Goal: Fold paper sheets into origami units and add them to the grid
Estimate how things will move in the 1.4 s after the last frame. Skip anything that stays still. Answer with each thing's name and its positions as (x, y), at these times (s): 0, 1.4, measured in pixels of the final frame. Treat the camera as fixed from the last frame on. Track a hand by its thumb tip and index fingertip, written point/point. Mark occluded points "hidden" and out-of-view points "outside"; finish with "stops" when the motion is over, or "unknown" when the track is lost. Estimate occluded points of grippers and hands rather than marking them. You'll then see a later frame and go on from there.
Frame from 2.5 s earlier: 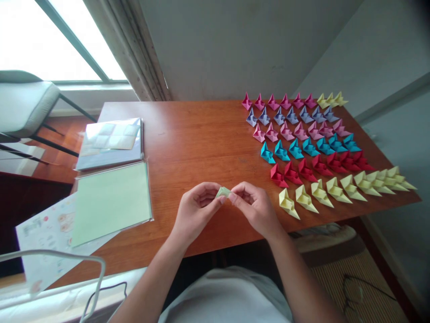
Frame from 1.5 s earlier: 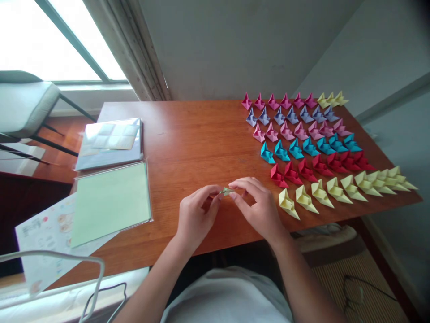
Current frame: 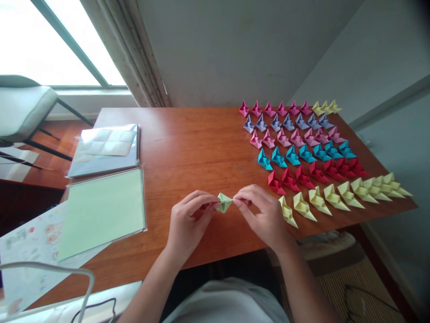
left hand: (217, 203)/(220, 205) (204, 203)/(206, 201)

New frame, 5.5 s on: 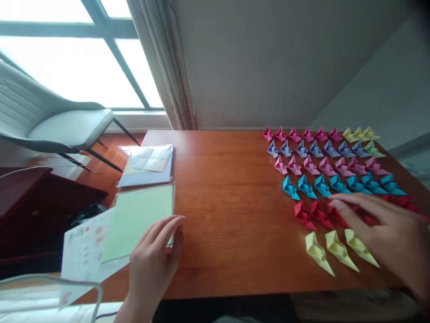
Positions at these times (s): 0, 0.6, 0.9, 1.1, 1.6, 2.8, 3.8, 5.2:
light green paper sheet: (140, 218) (140, 218) (140, 218) (140, 218) (142, 219) (156, 217) (221, 274) (238, 248)
left hand: (179, 229)/(185, 220) (160, 232)/(162, 213) (157, 233)/(158, 214) (158, 232)/(159, 214) (155, 231)/(158, 215) (157, 231)/(157, 214) (186, 237)/(192, 220) (258, 304)/(259, 265)
right hand: (323, 211)/(319, 207) (193, 260)/(183, 254) (160, 267)/(161, 232) (163, 266)/(165, 229) (166, 264)/(167, 230) (179, 252)/(178, 214) (254, 301)/(235, 280) (266, 249)/(260, 223)

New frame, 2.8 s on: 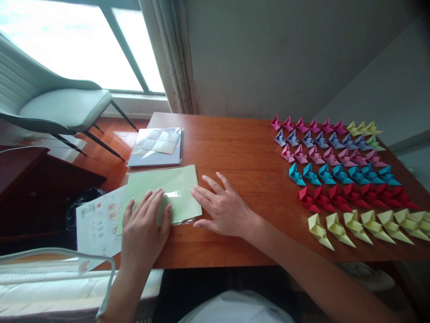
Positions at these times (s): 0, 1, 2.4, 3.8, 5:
light green paper sheet: (168, 195) (230, 247) (247, 224) (246, 224) (258, 220)
left hand: (169, 208)/(168, 192) (199, 213)/(205, 197) (264, 271)/(266, 240) (259, 255)/(263, 237) (242, 214)/(236, 216)
right hand: (192, 226)/(190, 193) (260, 270)/(243, 252) (272, 227)/(267, 204) (268, 227)/(267, 225) (283, 214)/(283, 215)

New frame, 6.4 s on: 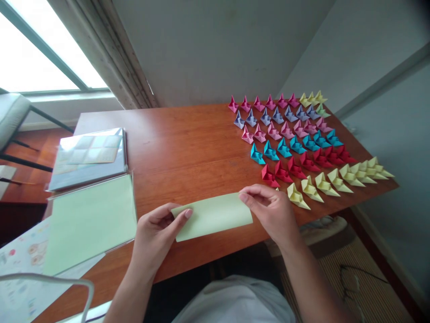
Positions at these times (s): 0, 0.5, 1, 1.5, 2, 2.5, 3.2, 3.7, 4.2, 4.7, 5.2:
light green paper sheet: (213, 216) (214, 215) (219, 216) (219, 217) (212, 210) (210, 200) stops
left hand: (193, 211)/(187, 219) (192, 210)/(187, 214) (191, 212)/(188, 218) (191, 212)/(187, 218) (186, 206)/(183, 208) (183, 195)/(182, 200) (184, 196)/(183, 193) (193, 196)/(198, 196) (197, 208)/(205, 205) (226, 267)/(212, 208) (218, 270)/(212, 209)
right hand: (239, 194)/(238, 197) (241, 194)/(240, 198) (245, 198)/(245, 198) (245, 198)/(245, 197) (236, 191)/(236, 192) (228, 183)/(229, 187) (228, 185)/(230, 186) (223, 186)/(225, 191) (220, 197)/(217, 202) (224, 226)/(208, 209) (251, 228)/(235, 207)

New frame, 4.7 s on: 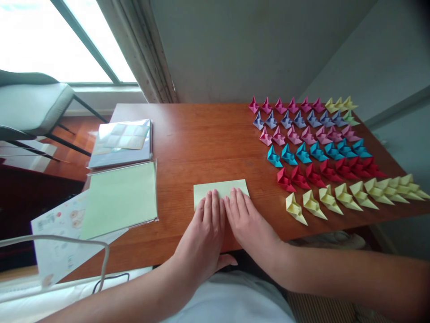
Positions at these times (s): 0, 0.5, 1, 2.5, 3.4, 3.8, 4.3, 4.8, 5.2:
left hand: (233, 260)/(224, 202) (224, 262)/(224, 203) (228, 262)/(227, 203) (236, 250)/(225, 209) unknown
right hand: (235, 221)/(220, 203) (261, 226)/(247, 204) (242, 225)/(230, 205) (236, 226)/(227, 207) (242, 225)/(228, 206) (244, 225)/(229, 207) (255, 223)/(246, 203) stops

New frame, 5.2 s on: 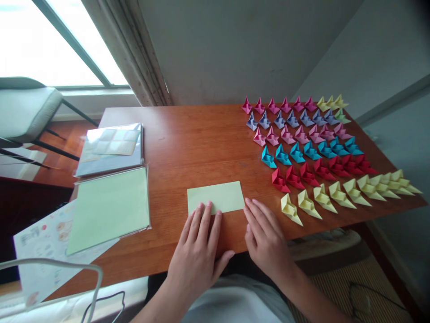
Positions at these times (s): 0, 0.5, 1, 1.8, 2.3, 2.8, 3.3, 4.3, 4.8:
light green paper sheet: (216, 198) (215, 198) (214, 201) (218, 193) (241, 216) (239, 221) (238, 222) (228, 205) (231, 215)
right hand: (251, 227)/(242, 205) (235, 227)/(226, 210) (236, 221)/(228, 210) (239, 213)/(233, 215) (239, 208)/(236, 192) (237, 206)/(240, 208) (240, 205)/(241, 208) (236, 209)/(229, 208) (236, 203)/(236, 203)

